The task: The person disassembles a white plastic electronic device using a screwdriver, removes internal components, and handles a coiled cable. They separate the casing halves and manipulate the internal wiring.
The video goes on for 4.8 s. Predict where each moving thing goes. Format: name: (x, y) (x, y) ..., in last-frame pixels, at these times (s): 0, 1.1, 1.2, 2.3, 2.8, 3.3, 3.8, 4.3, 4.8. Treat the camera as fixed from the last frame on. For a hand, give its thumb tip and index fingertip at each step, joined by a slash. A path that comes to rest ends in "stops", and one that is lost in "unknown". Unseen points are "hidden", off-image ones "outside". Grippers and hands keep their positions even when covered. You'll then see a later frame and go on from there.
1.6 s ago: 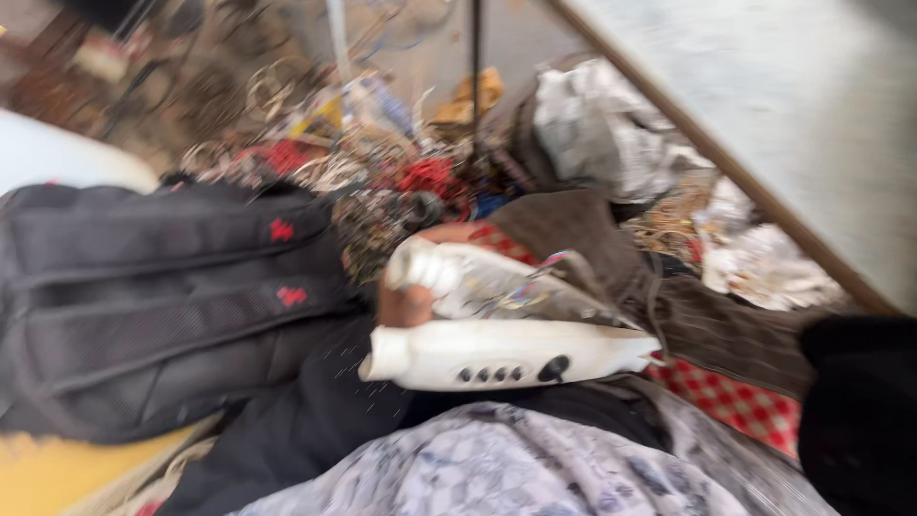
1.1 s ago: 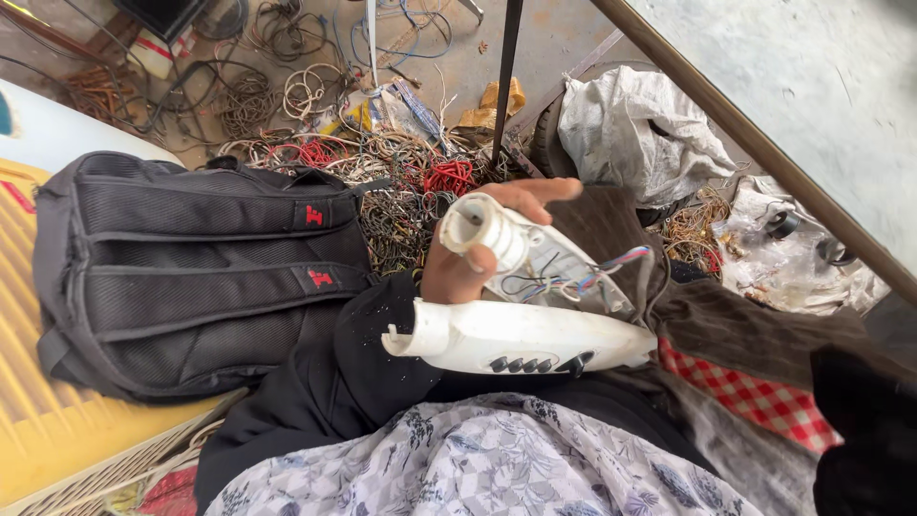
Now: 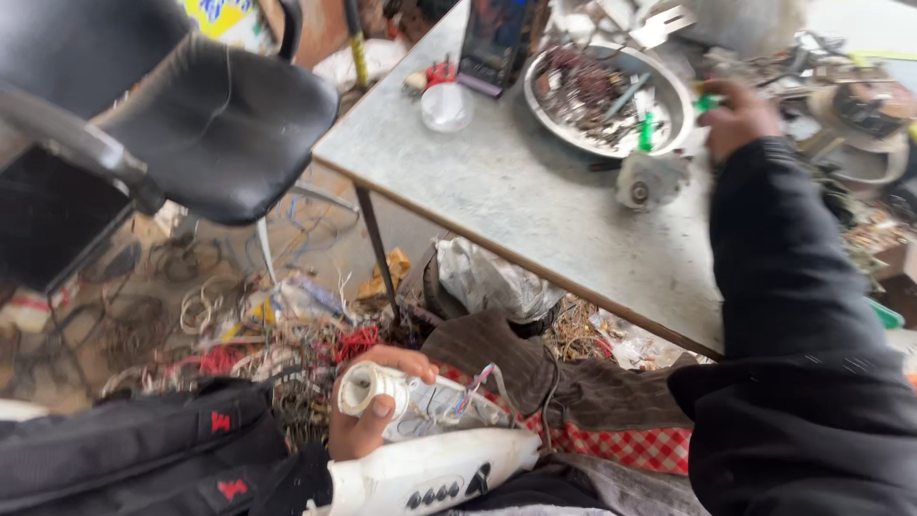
white plastic device casing with buttons: (423, 434) outside outside outside outside outside outside outside outside
small green and yellow screwdriver: (708, 103) outside outside outside (608, 509) (586, 502) (565, 495) (583, 497) (564, 484)
left hand: (387, 399)/(416, 370) outside/(547, 501) outside/(548, 499) (558, 510)/(542, 458) (541, 486)/(531, 439) (532, 473)/(524, 425) (520, 459)/(516, 422) (520, 476)/(517, 427) (509, 452)/(511, 418)
right hand: (704, 116)/(704, 82) outside outside outside/(564, 497) outside/(584, 469) outside/(603, 484) outside/(579, 491) outside/(616, 507) outside/(583, 474)

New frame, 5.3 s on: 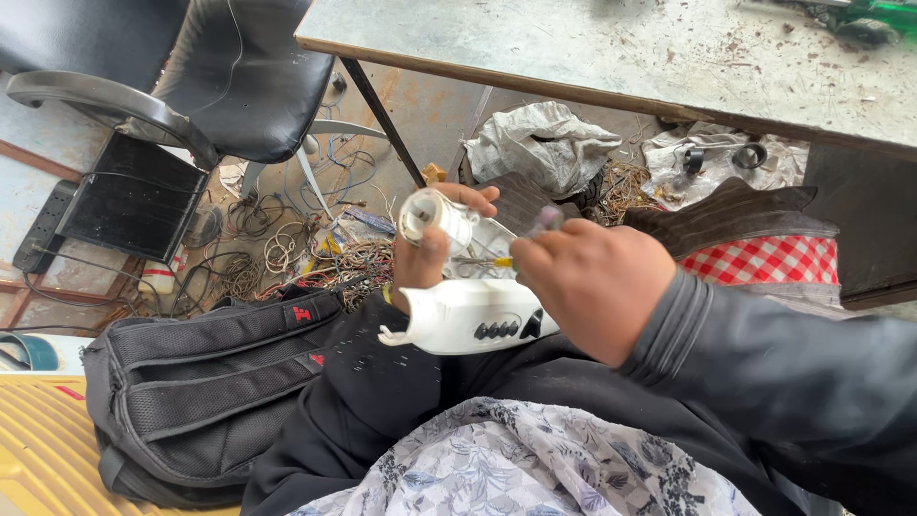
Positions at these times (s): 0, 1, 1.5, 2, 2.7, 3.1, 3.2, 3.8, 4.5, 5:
white plastic device casing with buttons: (466, 282) (484, 284) (479, 275) (480, 279) (484, 279) stops
small green and yellow screwdriver: (504, 262) (543, 260) (538, 254) (532, 248) (538, 246) (542, 251) (532, 248) (539, 275) (531, 275) (522, 269)
left hand: (428, 239)/(476, 203) (444, 237)/(487, 210) (437, 226)/(477, 204) (447, 230)/(481, 205) (459, 224)/(486, 205) (457, 226)/(487, 206) (455, 223)/(487, 202) (459, 231)/(493, 208) (455, 233)/(486, 205) (465, 225)/(491, 205)
right hand: (541, 276)/(537, 255) (562, 277)/(554, 257) (565, 294)/(529, 237) (559, 283)/(546, 237) (567, 281)/(553, 237) (566, 279)/(553, 237) (575, 288)/(546, 237) (562, 297)/(551, 268) (552, 290)/(541, 270) (556, 308)/(536, 266)

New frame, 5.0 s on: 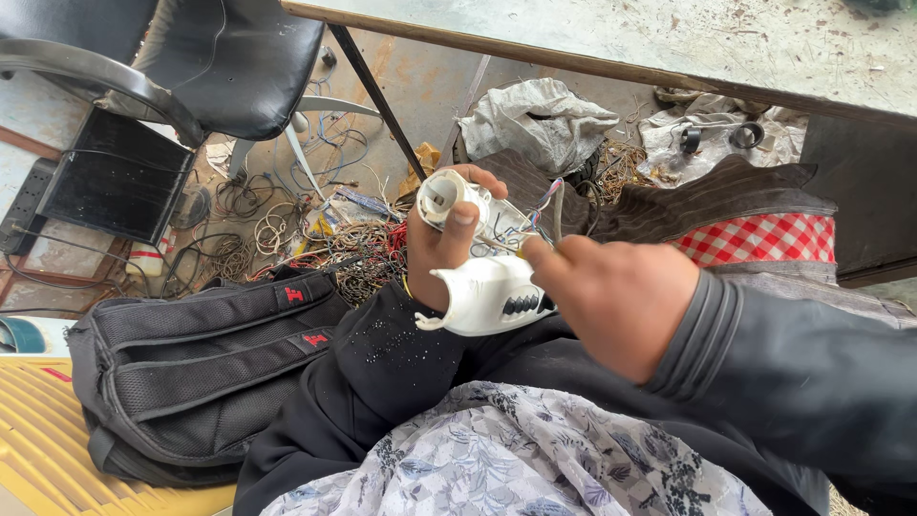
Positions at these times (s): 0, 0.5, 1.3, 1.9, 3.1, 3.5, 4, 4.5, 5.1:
small green and yellow screwdriver: (521, 254) (512, 247) (522, 242) (528, 253) (520, 244) (519, 248) (518, 251) (525, 251) (561, 255)
left hand: (465, 207)/(490, 187) (444, 198)/(478, 182) (447, 198)/(480, 185) (456, 202)/(487, 185) (455, 201)/(485, 185) (451, 200)/(482, 184) (451, 199)/(483, 184) (463, 203)/(490, 184) (453, 214)/(489, 188)
right hand: (556, 294)/(536, 251) (539, 281)/(528, 243) (550, 270)/(547, 236) (547, 287)/(554, 249) (573, 291)/(537, 233) (570, 291)/(540, 232) (572, 297)/(536, 236) (571, 300)/(538, 247) (562, 271)/(560, 242)

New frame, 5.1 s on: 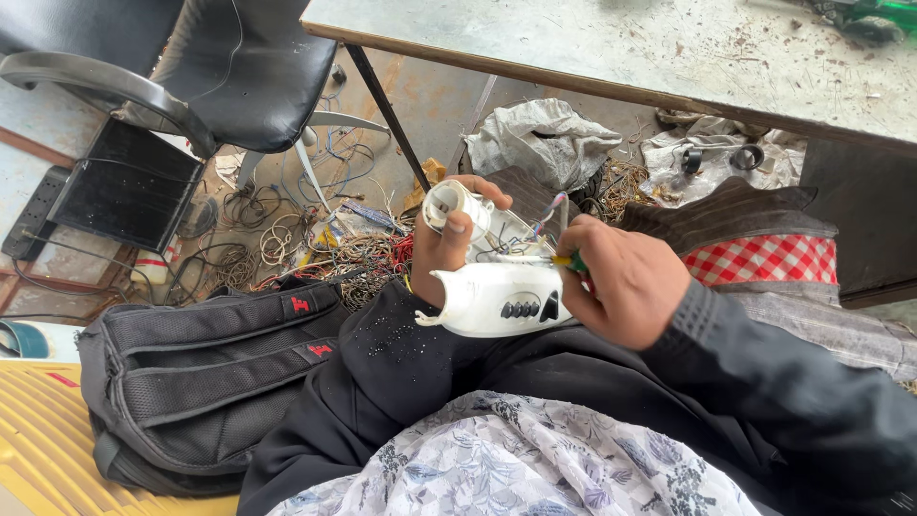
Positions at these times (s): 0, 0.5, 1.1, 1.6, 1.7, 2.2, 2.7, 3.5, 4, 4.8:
white plastic device casing with buttons: (490, 268) (476, 279) (468, 283) (469, 285) (471, 284) (474, 285) (479, 282) (459, 256) (456, 241) (468, 240)
small green and yellow screwdriver: (562, 261) (511, 284) (506, 293) (511, 293) (509, 292) (519, 291) (533, 275) outside outside outside
left hand: (456, 221)/(491, 196) (452, 235)/(489, 206) (444, 241)/(488, 210) (448, 246)/(490, 210) (448, 243)/(490, 209) (450, 239)/(489, 208) (456, 232)/(494, 205) (397, 222)/(442, 202) (384, 211)/(429, 206) (401, 204)/(445, 206)
right hand: (563, 277)/(560, 249) (504, 261)/(484, 237) (507, 273)/(474, 249) (504, 271)/(478, 247) (505, 271)/(479, 246) (511, 271)/(487, 246) (497, 253)/(494, 229) outside outside outside

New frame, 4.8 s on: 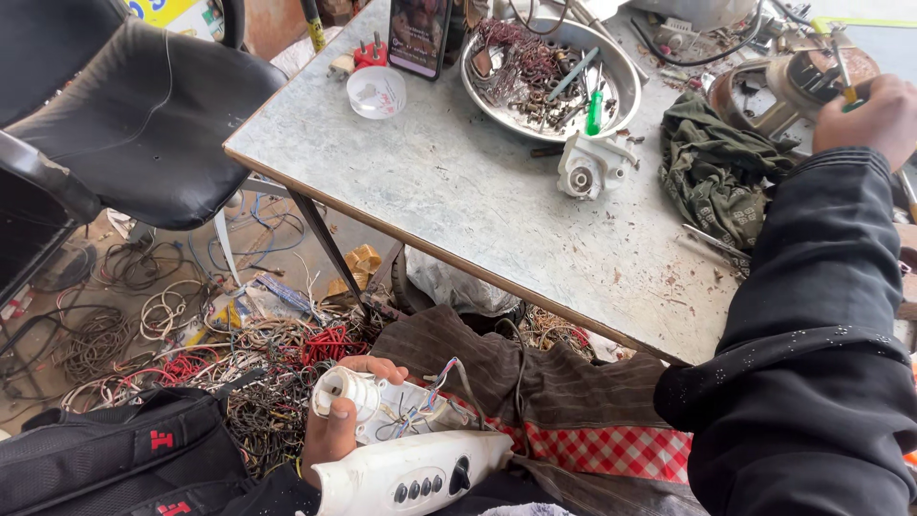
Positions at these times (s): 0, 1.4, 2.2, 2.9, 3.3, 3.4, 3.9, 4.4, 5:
white plastic device casing with buttons: (405, 440) (400, 441) outside outside (409, 515) outside outside (420, 515) (428, 512)
small green and yellow screwdriver: (850, 95) hidden (433, 472) (449, 466) (457, 456) (460, 453) (470, 446) (473, 441) (475, 428)
left hand: (336, 400)/(384, 376) (347, 399)/(389, 373) (355, 481)/(399, 430) (393, 469)/(417, 419) (396, 470)/(419, 419) (397, 472)/(421, 421) (409, 480)/(430, 422) (413, 476)/(434, 422) (412, 472)/(433, 418)
right hand: (850, 112)/(858, 105) (892, 87)/(891, 73) (425, 475)/(408, 445) (426, 465)/(427, 445) (428, 455)/(433, 437) (431, 451)/(434, 434) (437, 444)/(444, 432) stops

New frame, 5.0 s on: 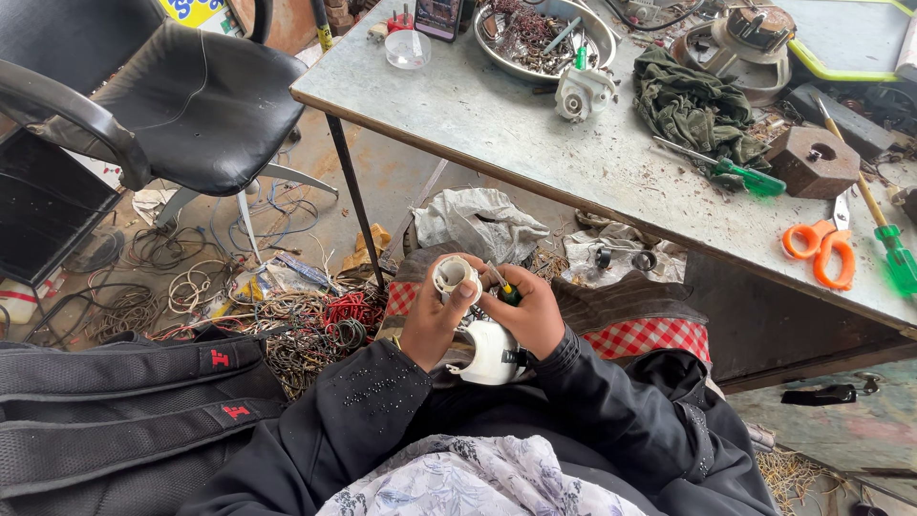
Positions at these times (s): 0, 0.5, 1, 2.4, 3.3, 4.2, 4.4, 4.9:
white plastic device casing with buttons: (479, 327) (480, 326) (484, 324) (450, 307) (439, 330) (511, 349) (521, 348) (514, 329)
small green and yellow screwdriver: (506, 287) (531, 279) (543, 279) (809, 30) (557, 270) (575, 399) (596, 368) (629, 344)
short white cord: hidden (491, 286) (501, 281) hidden (499, 290) (551, 333) (547, 328) (569, 336)
left hand: (470, 283)/(476, 267) (466, 283)/(475, 268) (468, 283)/(477, 266) (423, 274)/(437, 269) (385, 297)/(427, 262) (484, 292)/(519, 270) (495, 292)/(523, 268) (490, 267)/(498, 263)
right hand: (481, 298)/(483, 290) (498, 289)/(503, 282) (517, 280)/(511, 273) (783, 43)/(792, 33) (530, 283)/(528, 264) (555, 408)/(547, 379) (566, 363)/(577, 350) (589, 328)/(598, 315)

